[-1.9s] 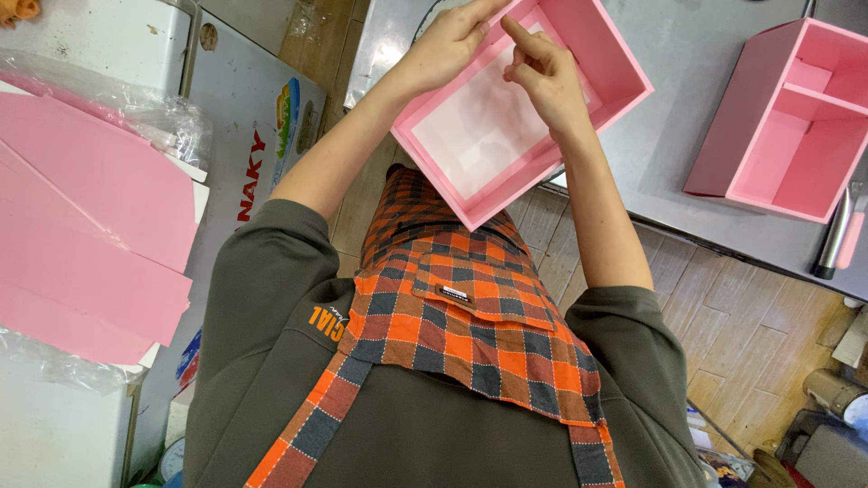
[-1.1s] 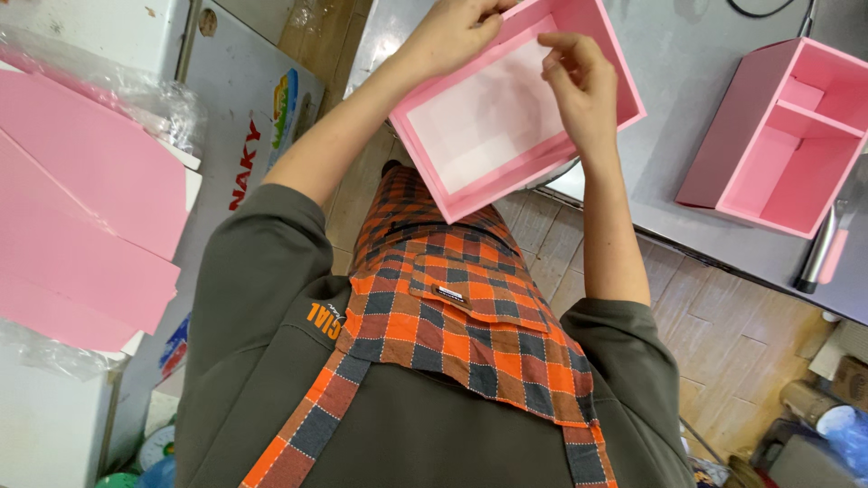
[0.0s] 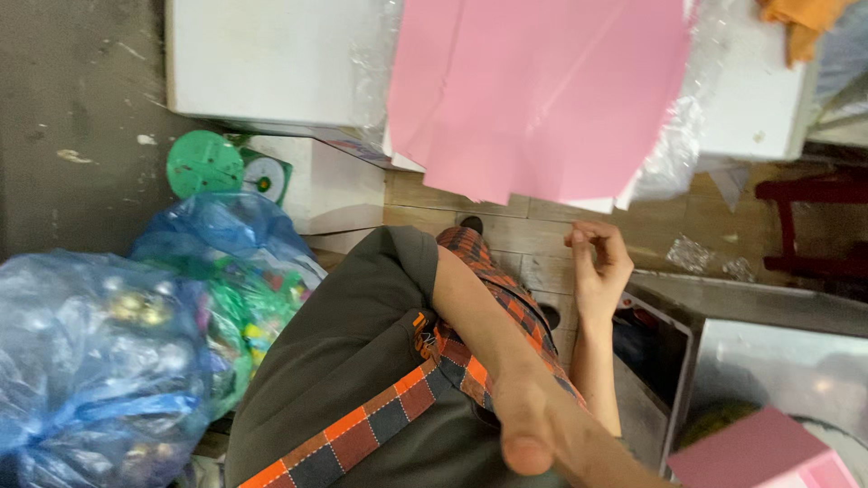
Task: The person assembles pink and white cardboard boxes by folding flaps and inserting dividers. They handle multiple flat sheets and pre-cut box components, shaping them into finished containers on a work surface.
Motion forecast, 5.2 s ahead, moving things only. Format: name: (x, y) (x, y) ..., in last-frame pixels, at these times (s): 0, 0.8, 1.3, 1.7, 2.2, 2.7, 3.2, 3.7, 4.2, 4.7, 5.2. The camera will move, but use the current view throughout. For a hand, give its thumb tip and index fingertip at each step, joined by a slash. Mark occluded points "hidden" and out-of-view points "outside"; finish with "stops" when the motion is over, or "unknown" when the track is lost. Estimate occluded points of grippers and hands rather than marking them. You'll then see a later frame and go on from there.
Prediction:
pink cardboard divider sheet: (509, 88) (493, 86) (501, 92) (569, 94) (606, 70) (564, 104) (546, 141) (549, 155) (551, 163) (720, 253) (696, 270)
left hand: (604, 440)/(621, 432) (452, 215)/(440, 221) (463, 114)/(442, 85) (523, 138)/(536, 52) (551, 128)/(563, 101) (555, 165)/(597, 86) (571, 166)/(620, 107) (591, 163)/(594, 123) (613, 188)/(635, 144) (663, 205)/(685, 139) (620, 275)/(655, 232)
right hand: (580, 232)/(579, 226) (502, 134)/(541, 108) (518, 136)/(538, 122) (572, 161)/(657, 108) (602, 166)/(656, 138) (561, 177)/(624, 101) (575, 180)/(585, 159) (577, 178)/(595, 173) (579, 204)/(594, 185) (719, 303)/(723, 291) (661, 287)/(670, 266)

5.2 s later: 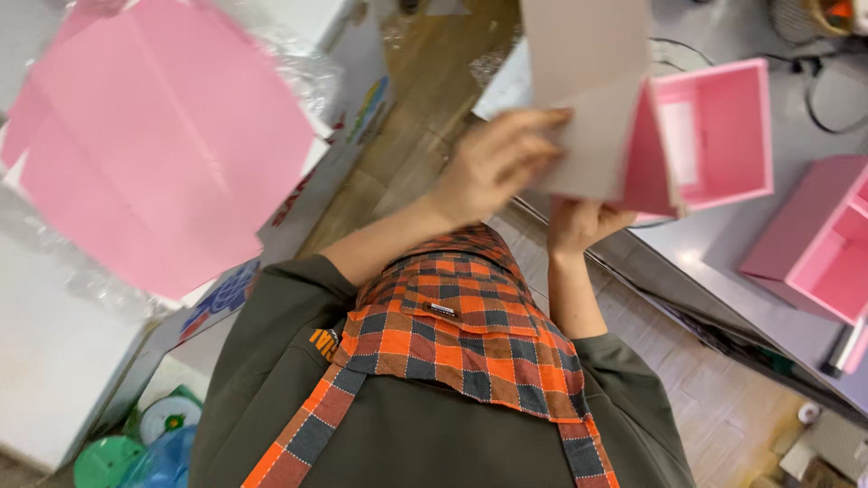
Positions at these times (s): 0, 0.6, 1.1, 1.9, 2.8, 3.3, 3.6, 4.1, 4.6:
open pink cardboard box: (705, 136) (705, 136) (687, 126) (676, 130) (683, 130) (739, 104) (744, 96) (737, 105) (693, 102)
pink cardboard divider sheet: (604, 115) (730, 164) (623, 146) (808, 190) hidden hidden (616, 105) (609, 108) (632, 98)
left hand: (553, 175)/(557, 108) (643, 169)/(663, 123) (543, 110)/(550, 75) (565, 146)/(547, 83) (584, 105)/(596, 44) (584, 108)/(589, 54) (585, 113)/(597, 53) (591, 121)/(597, 97) (570, 139)/(583, 112)
right hand: (598, 176)/(598, 156) (697, 187)/(734, 169) (581, 135)/(598, 127) (820, 225)/(841, 218) unknown

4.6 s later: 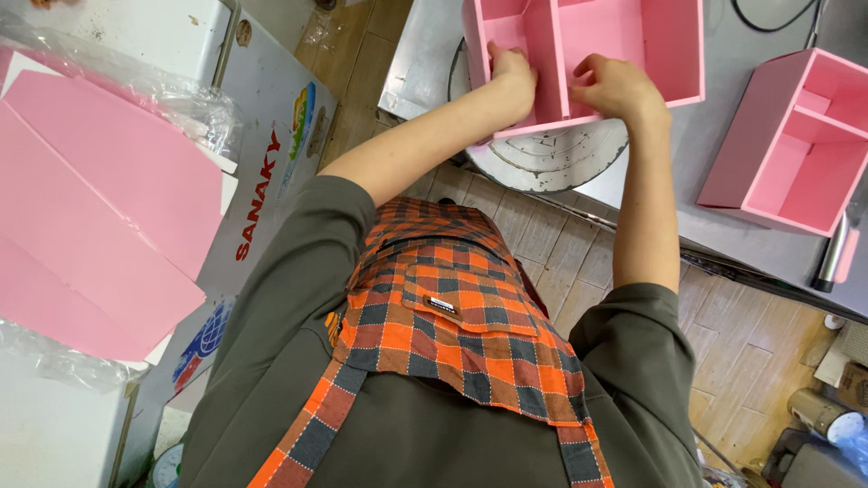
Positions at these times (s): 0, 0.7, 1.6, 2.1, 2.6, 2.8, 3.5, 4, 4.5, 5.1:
open pink cardboard box: (590, 57) (596, 78) (601, 89) (591, 82) (584, 76) (583, 72) (864, 218) outside stops
pink cardboard divider sheet: (556, 57) (560, 57) (577, 44) (567, 45) (555, 54) (555, 59) outside outside hidden hidden
pink cardboard divider sheet: (84, 230) (84, 230) (84, 230) (84, 230) (84, 230) (84, 230) (84, 230) (84, 230) (84, 230) (251, 74)
left hand: (504, 112)/(514, 80) (536, 99)/(519, 83) (535, 110)/(556, 63) (526, 96)/(534, 79) (510, 77)/(512, 32) (485, 60)/(474, 24) (605, 145)/(627, 119) (529, 134)/(541, 107) (424, 150)/(429, 120) (340, 158)/(285, 108)
right hand: (573, 82)/(582, 72) (556, 146)/(557, 127) (604, 79)/(608, 64) (630, 12)/(636, 22) (658, 41)/(695, 8) (698, 99)/(704, 81) (839, 252)/(823, 241) (647, 177)/(678, 173) (442, 170)/(435, 160) (367, 159)/(365, 149)

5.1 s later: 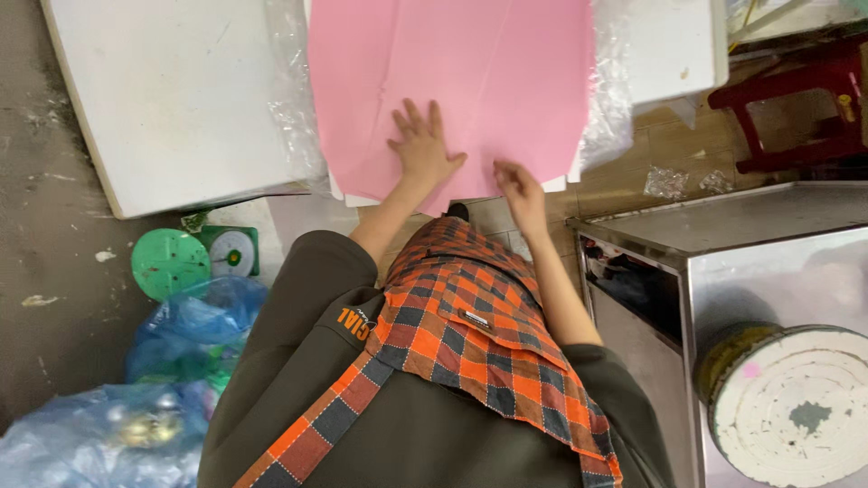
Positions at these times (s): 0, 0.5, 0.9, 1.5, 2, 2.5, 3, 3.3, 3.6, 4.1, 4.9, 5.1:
pink and white flat box blank: hidden hidden hidden hidden hidden hidden hidden hidden hidden (702, 215) (696, 189) (699, 190)
pink and white flat box blank: (515, 88) (509, 90) (512, 83) (524, 99) (613, 137) (535, 125) (542, 97) (607, 102) (744, 130) hidden hidden hidden
pink cardboard divider sheet: (441, 81) (431, 89) (431, 86) (363, 93) (371, 93) (305, 158) (227, 236) stops
left hand: (464, 159)/(427, 98) (471, 159)/(459, 101) (467, 126)/(477, 82) (400, 90)/(395, 43) (409, 84)/(408, 58) (423, 66)/(435, 37) (308, 29)/(338, 3) (394, 29)/outside (512, 15)/outside (589, 48)/(592, 47) (623, 155)/(614, 73) (624, 153)/(608, 72)
right hand: (500, 173)/(497, 160) (576, 92)/(601, 70) (615, 67)/(612, 77) (697, 94)/(689, 111) (863, 171)/(826, 177) (827, 134)/(780, 128) (815, 84)/(794, 74) outside outside outside (723, 223)/(739, 209) (656, 166)/(656, 160)

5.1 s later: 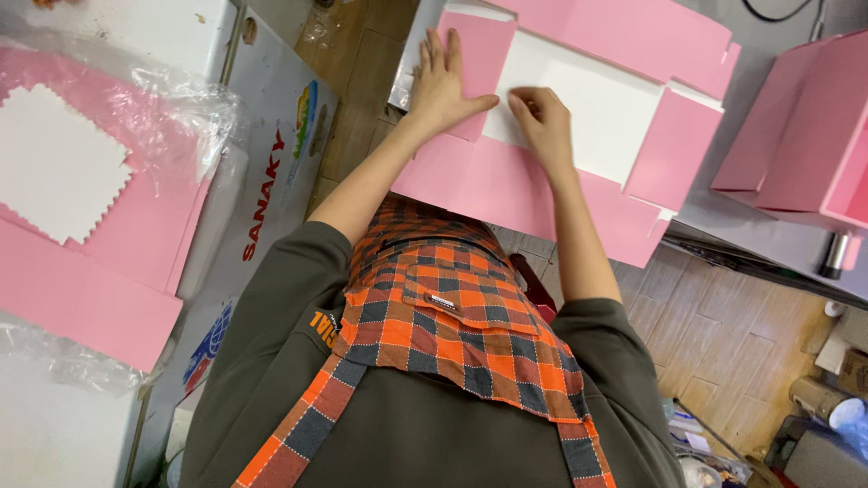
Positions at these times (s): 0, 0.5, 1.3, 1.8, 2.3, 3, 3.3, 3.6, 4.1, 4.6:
pink and white flat box blank: (576, 115) (580, 108) (569, 112) (383, 62) (352, 36) (636, 155) (623, 164) (610, 137) (589, 112) (597, 112)
pink and white flat box blank: hidden hidden hidden (568, 117) (565, 111) (222, 78) (142, 85) (140, 111) (96, 183) (123, 183)
left hand: (493, 101)/(448, 27) (454, 91)/(430, 35) (391, 83)/(389, 64) (445, 76)/(440, 70) (411, 53)/(405, 48) (42, 104)/(18, 92) outside (242, 157)/(196, 119) (251, 176)/(213, 123) (477, 160)/(486, 133)
right hand: (516, 99)/(517, 95) (490, 67)/(466, 93) (440, 94)/(426, 85) (701, 130)/(717, 125) (729, 146)/(726, 146) (758, 195)/(759, 195) (749, 213)/(747, 210) (736, 187)/(730, 187) (717, 146)/(711, 145) (644, 179)/(650, 157)

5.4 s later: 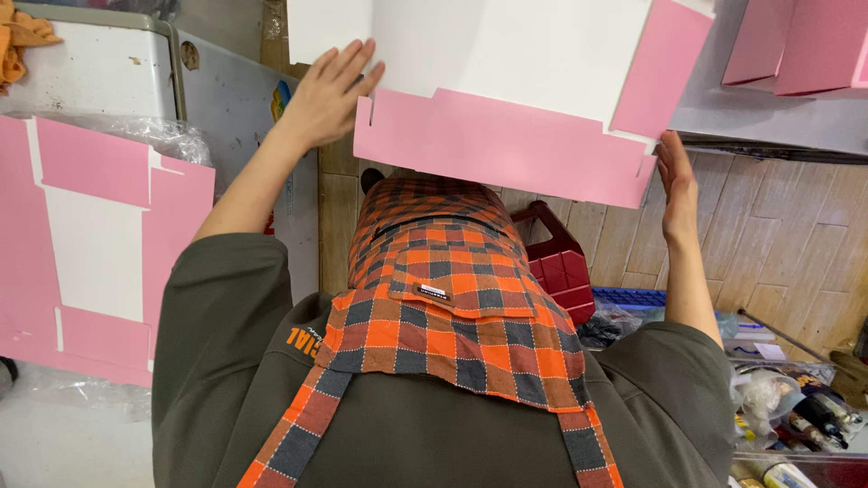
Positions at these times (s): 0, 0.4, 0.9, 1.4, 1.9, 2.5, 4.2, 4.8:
pink and white flat box blank: (522, 61) (505, 69) (498, 77) (496, 76) (514, 71) (524, 55) (505, 25) (517, 18)
left hand: (366, 106)/(382, 64) (408, 196)/(429, 140) (405, 183)/(422, 153) (412, 180)/(423, 133) (421, 167)/(430, 133) (424, 123)/(422, 105) (438, 19)/outside (480, 74)/outside
right hand: (658, 172)/(674, 133) (648, 140)/(668, 111) (640, 136)/(664, 107) (651, 129)/(699, 103) (700, 112)/(736, 106) (651, 106)/(686, 75) (510, 32)/outside (492, 79)/outside

